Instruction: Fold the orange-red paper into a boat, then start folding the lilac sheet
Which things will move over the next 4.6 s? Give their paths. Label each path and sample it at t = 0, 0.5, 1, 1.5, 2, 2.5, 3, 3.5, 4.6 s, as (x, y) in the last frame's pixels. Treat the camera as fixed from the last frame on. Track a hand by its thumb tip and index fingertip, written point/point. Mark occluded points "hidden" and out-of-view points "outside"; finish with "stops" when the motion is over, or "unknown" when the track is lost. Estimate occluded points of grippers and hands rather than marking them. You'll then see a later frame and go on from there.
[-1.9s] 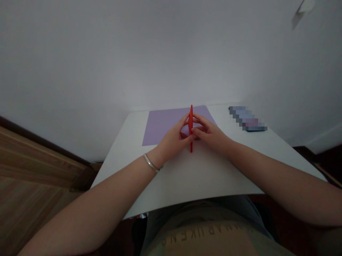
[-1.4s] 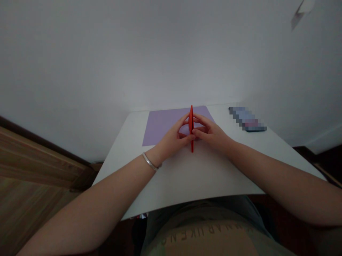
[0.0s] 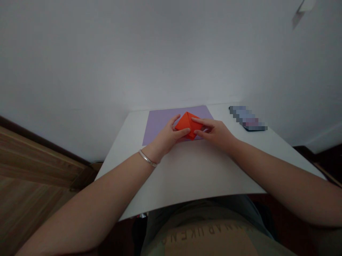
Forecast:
orange-red folded paper: (189, 125) (189, 125) (190, 122) (189, 123) (192, 123) (191, 127) (193, 131) (196, 132) (197, 131)
left hand: (190, 129)/(180, 115) (193, 135)/(178, 113) (193, 135)/(175, 110) (188, 130)/(180, 113) (192, 131)/(181, 112) (179, 126)/(186, 117) (186, 127)/(187, 116) (187, 132)/(189, 115) (188, 139)/(194, 117)
right hand: (194, 132)/(189, 120) (193, 134)/(191, 113) (194, 129)/(194, 124) (198, 120)/(194, 115) (195, 125)/(193, 112) (199, 126)/(193, 116) (192, 133)/(192, 116) (197, 128)/(191, 122) (204, 125)/(192, 123)

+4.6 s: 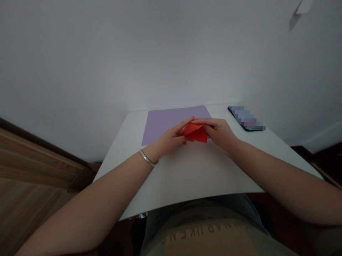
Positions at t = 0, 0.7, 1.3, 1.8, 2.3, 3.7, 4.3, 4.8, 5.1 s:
orange-red folded paper: (196, 132) (192, 130) (188, 121) (189, 123) (193, 123) (192, 130) (192, 127) (194, 122) (192, 120)
left hand: (187, 139)/(193, 118) (184, 135)/(188, 117) (197, 132)/(176, 112) (190, 137)/(175, 111) (185, 128)/(187, 131) (185, 125)/(183, 135) (186, 125)/(186, 135) (186, 125)/(184, 139) (187, 126)/(183, 140)
right hand: (203, 125)/(191, 123) (199, 128)/(190, 125) (193, 131)/(192, 112) (196, 124)/(196, 111) (198, 122)/(197, 121) (193, 126)/(198, 134) (197, 120)/(199, 128) (196, 120)/(198, 129) (192, 126)/(197, 136)

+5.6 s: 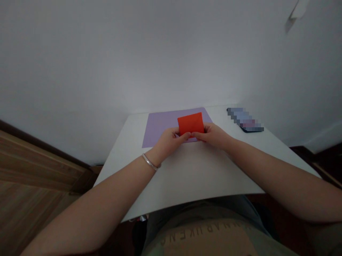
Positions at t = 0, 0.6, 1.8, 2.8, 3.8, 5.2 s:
orange-red folded paper: (191, 124) (187, 131) (191, 133) (191, 130) (190, 135) (190, 137)
left hand: (190, 134)/(191, 133) (189, 134)/(188, 134) (189, 130)/(190, 131) (176, 119)/(174, 122) (183, 125)/(184, 125) (182, 128)/(184, 127)
right hand: (191, 135)/(193, 137) (195, 127)/(193, 133) (193, 129)/(192, 131) (205, 116)/(209, 117) (193, 137)/(187, 129) (193, 133)/(194, 134)

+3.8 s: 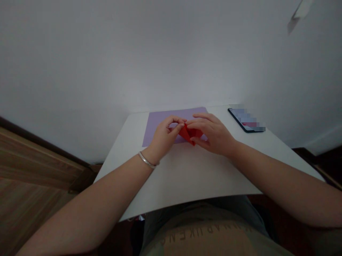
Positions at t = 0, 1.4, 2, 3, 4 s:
left hand: (183, 124)/(184, 124) (182, 127)/(184, 126) (186, 134)/(183, 134) (177, 125)/(175, 128) (173, 130)/(173, 133)
right hand: (193, 137)/(187, 128) (193, 132)/(194, 133) (206, 136)/(206, 135) (208, 123)/(214, 129) (206, 128)/(211, 133)

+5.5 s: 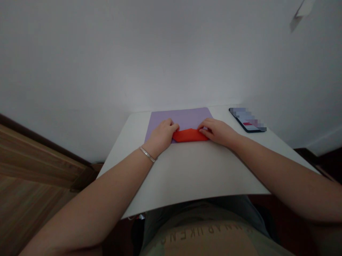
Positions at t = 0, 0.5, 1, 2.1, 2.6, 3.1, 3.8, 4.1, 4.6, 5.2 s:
orange-red folded paper: (191, 135) (189, 136) (190, 134) (190, 134) (190, 135) (193, 135) (193, 135) (193, 135) (194, 135) (199, 136)
left hand: (174, 131)/(178, 131) (181, 131)/(180, 130) (186, 137)/(183, 130) (188, 138)/(183, 131) (186, 140)/(184, 130) (183, 141)/(181, 131) (177, 141)/(177, 132) (175, 139)/(178, 133) (172, 135)/(177, 133) (175, 128)/(180, 127)
right hand: (202, 132)/(198, 132) (195, 137)/(194, 136) (191, 140)/(190, 130) (188, 139)/(189, 131) (193, 140)/(191, 130) (201, 140)/(199, 129) (208, 139)/(207, 131) (209, 134)/(209, 134) (210, 124)/(207, 127) (205, 125)/(198, 132)

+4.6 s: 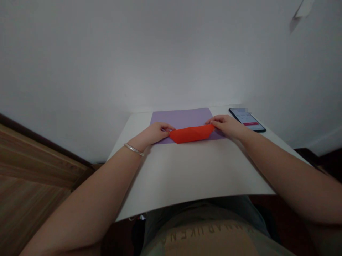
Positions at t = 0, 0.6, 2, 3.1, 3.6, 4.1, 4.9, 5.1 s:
orange-red folded paper: (192, 134) (198, 135) (193, 113) (192, 115) (193, 116) stops
left hand: (170, 133)/(176, 132) (173, 126)/(178, 126) (190, 117)/(193, 119) (188, 119)/(193, 117) (189, 120)/(196, 120) (187, 118)/(194, 120) (185, 116)/(188, 119) (185, 115)/(187, 119)
right hand: (209, 122)/(206, 126) (203, 123)/(197, 130) (198, 122)/(191, 120) (201, 119)/(192, 117) (200, 121)/(192, 120) (201, 121)/(192, 119) (205, 115)/(195, 115) (206, 115)/(195, 116)

